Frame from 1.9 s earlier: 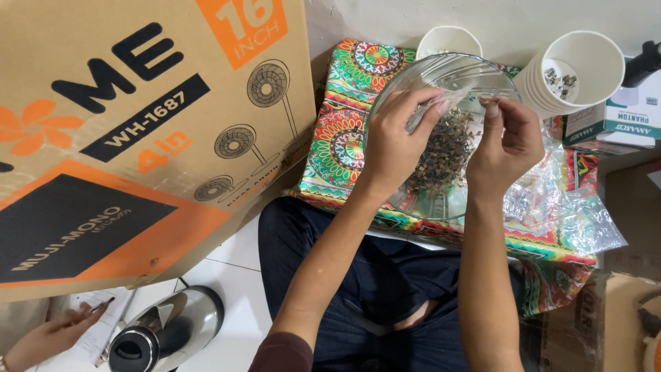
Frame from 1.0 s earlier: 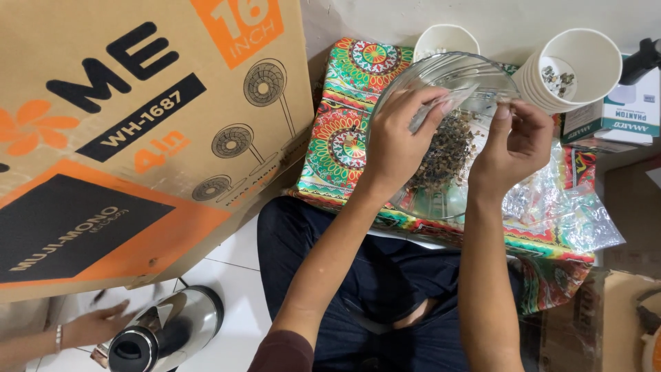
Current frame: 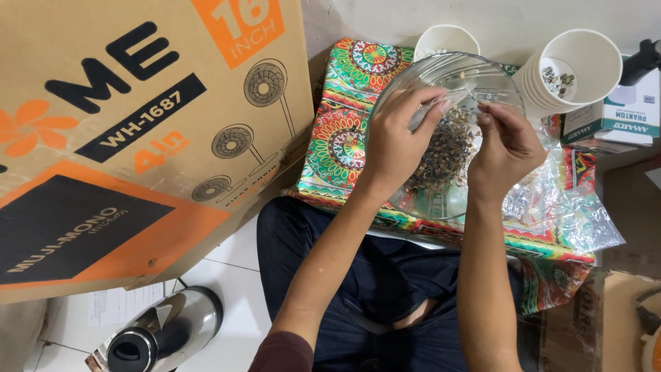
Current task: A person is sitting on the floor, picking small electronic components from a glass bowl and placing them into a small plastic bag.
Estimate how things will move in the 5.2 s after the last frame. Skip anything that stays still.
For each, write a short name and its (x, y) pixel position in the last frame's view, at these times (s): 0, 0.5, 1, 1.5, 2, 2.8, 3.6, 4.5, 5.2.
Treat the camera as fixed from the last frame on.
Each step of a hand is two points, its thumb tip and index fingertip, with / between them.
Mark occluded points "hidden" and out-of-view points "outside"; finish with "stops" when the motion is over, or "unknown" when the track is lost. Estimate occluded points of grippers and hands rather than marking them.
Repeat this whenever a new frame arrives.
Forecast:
small clear plastic bag: (450, 99) (449, 100) (450, 99) (452, 100) (448, 110) (453, 123) (450, 119) (452, 118) (455, 116)
tiny electronic component: (480, 107) (465, 111) (456, 108) (489, 106) (510, 104) (508, 108) (487, 113) (486, 109) (483, 104)
left hand: (445, 106)/(444, 94) (445, 104)/(445, 94) (445, 105)/(445, 95) (444, 108)/(444, 95) (445, 115)/(444, 99) (454, 125)/(454, 104) (447, 118)/(442, 95) (449, 114)/(447, 97) (450, 111)/(447, 93)
right hand: (488, 109)/(499, 110) (469, 111)/(478, 111) (455, 112)/(462, 110) (498, 110)/(498, 103) (520, 108)/(511, 108) (521, 108)/(515, 111) (489, 106)/(485, 114) (492, 110)/(480, 113) (485, 107)/(486, 97)

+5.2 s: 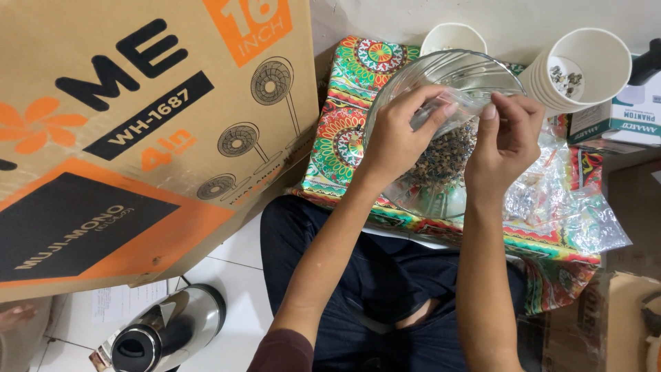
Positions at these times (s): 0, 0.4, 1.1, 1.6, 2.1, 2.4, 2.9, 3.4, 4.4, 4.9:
small clear plastic bag: (460, 112) (459, 112) (459, 113) (456, 111) (446, 99) (446, 98) (454, 102) (457, 99) (456, 103) (459, 114)
tiny electronic component: hidden hidden hidden hidden hidden (446, 119) (477, 103) (488, 103) (500, 110) (526, 110)
left hand: (455, 107)/(452, 89) (453, 110)/(453, 95) (451, 108)/(452, 94) (451, 108)/(451, 93) (442, 99)/(443, 85) (440, 98)/(441, 85) (444, 96)/(448, 84) (446, 96)/(448, 85) (448, 103)/(446, 87) (456, 117)/(456, 102)
right hand: (490, 103)/(491, 93) (491, 110)/(493, 87) (490, 111)/(490, 93) (496, 111)/(499, 93) (446, 115)/(447, 114) (444, 122)/(445, 119) (477, 104)/(474, 106) (487, 100)/(500, 97) (507, 109)/(530, 112) (532, 111)/(549, 117)

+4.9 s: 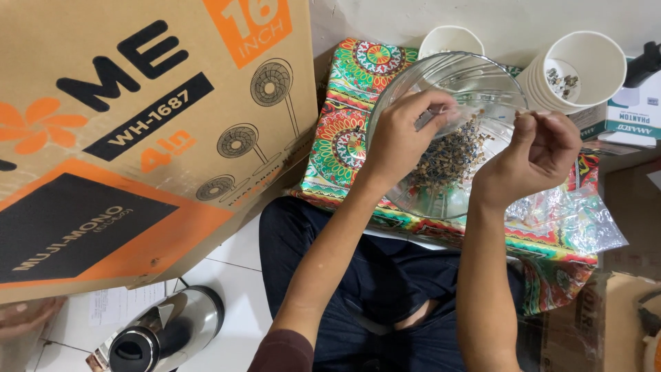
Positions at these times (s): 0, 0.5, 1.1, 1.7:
tiny electronic component: (522, 112) (527, 111) (494, 109) (486, 103)
right hand: (527, 113)/(544, 119) (535, 113)/(545, 121) (498, 111)/(514, 111) (489, 125)/(501, 106)

